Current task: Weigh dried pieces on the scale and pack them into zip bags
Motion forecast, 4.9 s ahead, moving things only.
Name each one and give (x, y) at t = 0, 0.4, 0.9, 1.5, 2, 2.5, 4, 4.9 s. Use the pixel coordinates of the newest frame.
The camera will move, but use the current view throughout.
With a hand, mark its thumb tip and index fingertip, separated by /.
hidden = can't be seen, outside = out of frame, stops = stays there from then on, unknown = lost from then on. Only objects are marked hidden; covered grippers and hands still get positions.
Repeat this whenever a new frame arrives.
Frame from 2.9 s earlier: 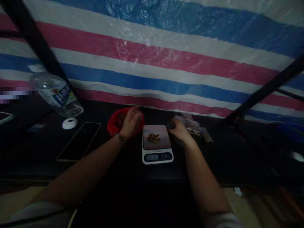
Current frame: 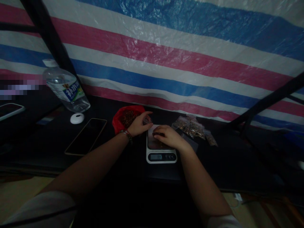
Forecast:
small clear zip bag: (147, 120) (148, 121) (147, 121) (147, 121) (150, 127) (153, 130) (149, 122) (154, 129)
portion of brown dried pieces: (160, 137) (161, 140) (160, 133) (163, 134) (160, 135) (161, 132) (160, 134) (154, 129)
left hand: (152, 124)/(153, 114) (153, 125)/(153, 114) (153, 125)/(153, 114) (153, 125)/(153, 114) (154, 134)/(158, 119) (155, 138)/(158, 121) (153, 128)/(155, 115) (158, 134)/(161, 120)
right hand: (155, 136)/(152, 135) (160, 149)/(154, 140) (156, 139)/(154, 130) (159, 139)/(157, 136) (160, 136)/(157, 136) (162, 133)/(157, 132) (158, 137)/(155, 134) (157, 130)/(154, 128)

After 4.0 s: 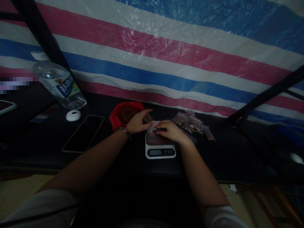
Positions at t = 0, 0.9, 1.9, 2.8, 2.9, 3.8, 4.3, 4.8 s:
small clear zip bag: (147, 118) (153, 125) (159, 123) (161, 125) (160, 125) (158, 128) (158, 119) (170, 113)
portion of brown dried pieces: (159, 130) (153, 125) (160, 127) (161, 127) (160, 127) (158, 130) (157, 122) (170, 115)
left hand: (152, 124)/(153, 111) (157, 130)/(160, 116) (160, 128)/(160, 124) (157, 120)/(156, 121) (158, 120)/(156, 121) (158, 122)/(157, 122) (153, 115)/(152, 115) (150, 114)/(152, 110)
right hand: (157, 133)/(154, 130) (156, 126)/(153, 124) (165, 119)/(165, 119) (166, 119)/(165, 120) (166, 119)/(165, 120) (163, 122)/(158, 123) (159, 124)/(159, 119) (174, 115)/(174, 110)

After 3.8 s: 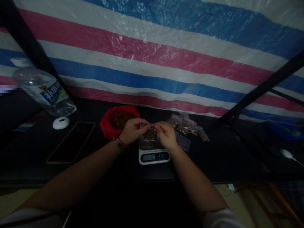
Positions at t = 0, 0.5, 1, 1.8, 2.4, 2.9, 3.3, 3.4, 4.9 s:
small clear zip bag: (151, 132) (150, 123) (162, 116) hidden hidden hidden hidden hidden hidden
small clear cup: hidden hidden hidden (167, 120) (160, 123) (159, 123) (158, 123) (158, 123) (122, 116)
portion of brown dried pieces: (151, 134) (150, 126) (163, 118) hidden hidden hidden hidden hidden hidden
left hand: (150, 126)/(149, 126) (145, 119)/(144, 119) (142, 119)/(144, 114) (132, 123)/(135, 117) (135, 120)/(136, 119) (138, 122)/(136, 122) (138, 120)/(136, 121) (137, 117)/(135, 119) (112, 102)/(116, 103)
right hand: (155, 126)/(150, 127) (152, 128)/(151, 123) (166, 118)/(166, 113) (165, 124)/(166, 116) (159, 126)/(158, 117) (158, 126)/(157, 117) (157, 127)/(156, 117) (157, 127)/(156, 118) (117, 122)/(120, 119)

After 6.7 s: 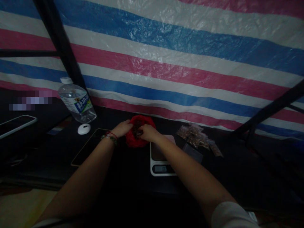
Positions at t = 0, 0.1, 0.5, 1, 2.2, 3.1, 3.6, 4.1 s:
small clear cup: (138, 132) (138, 132) (139, 128) (139, 127) (139, 126) (145, 123) (166, 139) (164, 140)
right hand: (139, 136)/(138, 135) (139, 137)/(137, 135) (138, 132)/(137, 132) (138, 132)/(136, 129) (140, 129)/(139, 128) (142, 128)/(143, 122) (166, 145)/(165, 137) (177, 129)/(175, 127)

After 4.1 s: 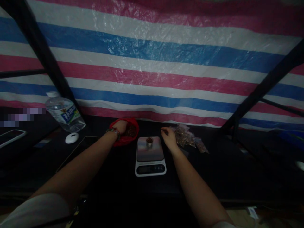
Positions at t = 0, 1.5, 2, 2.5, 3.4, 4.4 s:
portion of brown dried pieces: hidden hidden (131, 129) (143, 134) (151, 148) (149, 147)
right hand: (162, 130)/(161, 128) (160, 133)/(157, 132) (150, 145)/(148, 133) (157, 135)/(158, 126) (162, 132)/(161, 126) (161, 133)/(160, 126)

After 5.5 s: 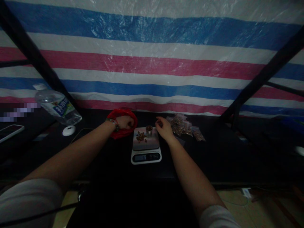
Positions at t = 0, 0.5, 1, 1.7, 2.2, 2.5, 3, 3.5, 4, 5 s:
left hand: (129, 128)/(132, 127) (128, 128)/(131, 127) (127, 123)/(129, 122) (145, 138)/(146, 140) (142, 134)/(144, 135) (142, 138)/(144, 140) (127, 122)/(130, 121) (129, 130)/(130, 127) (129, 128)/(133, 128) (130, 129)/(132, 129)

